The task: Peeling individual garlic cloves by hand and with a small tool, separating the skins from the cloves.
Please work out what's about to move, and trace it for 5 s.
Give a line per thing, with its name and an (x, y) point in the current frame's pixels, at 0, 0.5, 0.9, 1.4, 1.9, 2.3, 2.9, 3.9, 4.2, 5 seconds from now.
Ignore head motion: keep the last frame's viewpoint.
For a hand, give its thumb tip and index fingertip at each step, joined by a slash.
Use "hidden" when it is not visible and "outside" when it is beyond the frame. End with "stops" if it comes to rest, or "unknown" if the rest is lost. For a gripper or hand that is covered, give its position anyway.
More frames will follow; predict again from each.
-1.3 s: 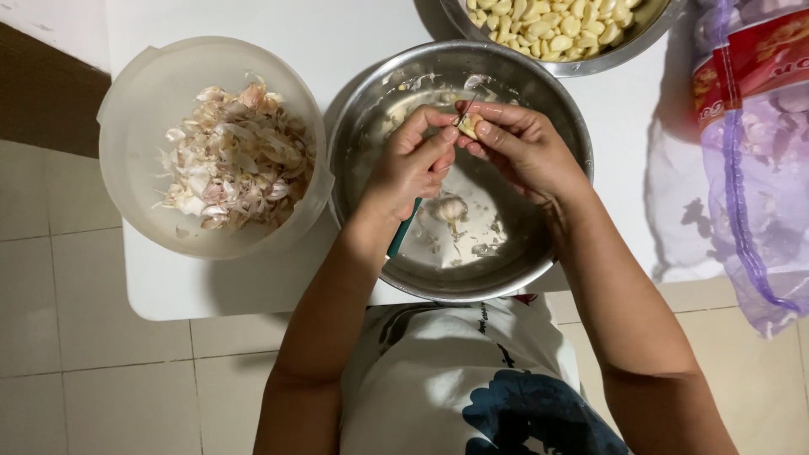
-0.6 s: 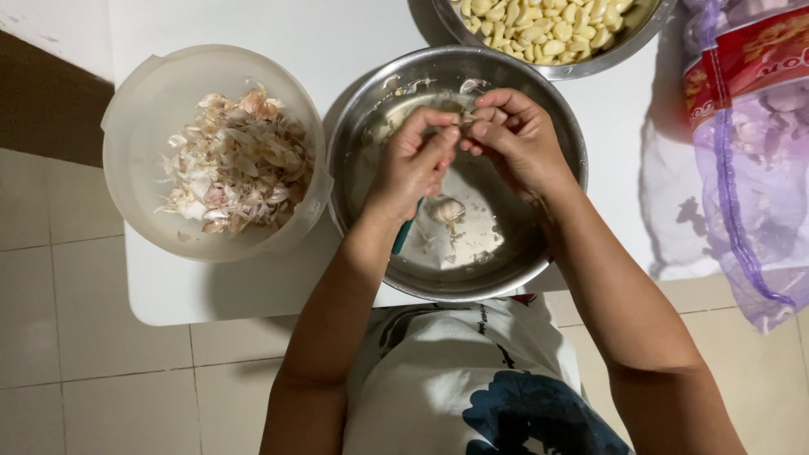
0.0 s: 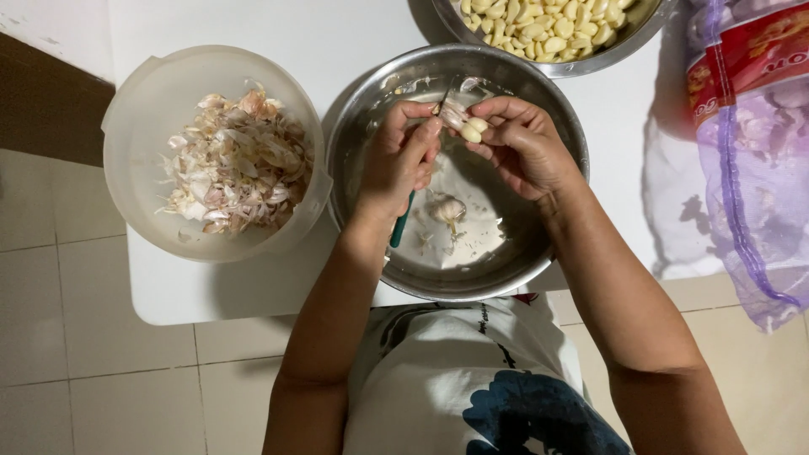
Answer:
small knife with teal handle: (415, 181) (411, 178) (427, 192) (429, 193) (424, 195) (426, 194) (423, 196) (420, 198) (419, 197) (416, 191)
garlic clove cluster: (473, 129) (478, 117) (485, 112) (484, 113) (477, 114) (476, 115) (478, 115) (482, 112) stops
left hand: (432, 119)/(433, 110) (419, 114)/(420, 99) (463, 134)/(468, 100) (462, 136)/(469, 102) (450, 132)/(461, 107) (452, 132)/(460, 99) (446, 134)/(456, 103) (449, 136)/(459, 109) (446, 136)/(457, 109) (432, 128)/(441, 99)
right hand: (482, 133)/(477, 113) (485, 128)/(479, 101) (478, 119)/(481, 96) (481, 115)/(486, 96) (483, 110)/(479, 93) (478, 115)/(479, 94) (472, 118)/(479, 94) (499, 99)/(474, 93) (501, 99)/(476, 106) (516, 91)/(487, 106)

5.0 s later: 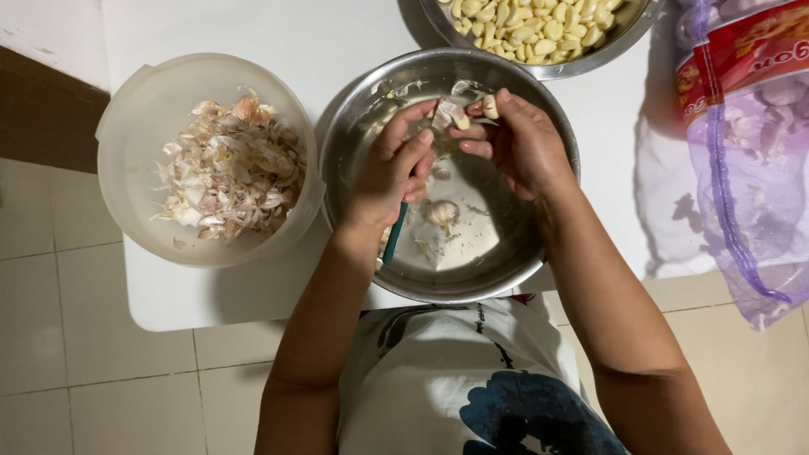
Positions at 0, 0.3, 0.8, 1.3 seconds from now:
left hand: (423, 131)/(431, 103) (451, 141)/(458, 96) (428, 135)/(441, 99) (423, 129)/(429, 91)
right hand: (505, 93)/(477, 109) (487, 96)/(468, 110) (487, 97)/(465, 109) (471, 129)/(471, 103)

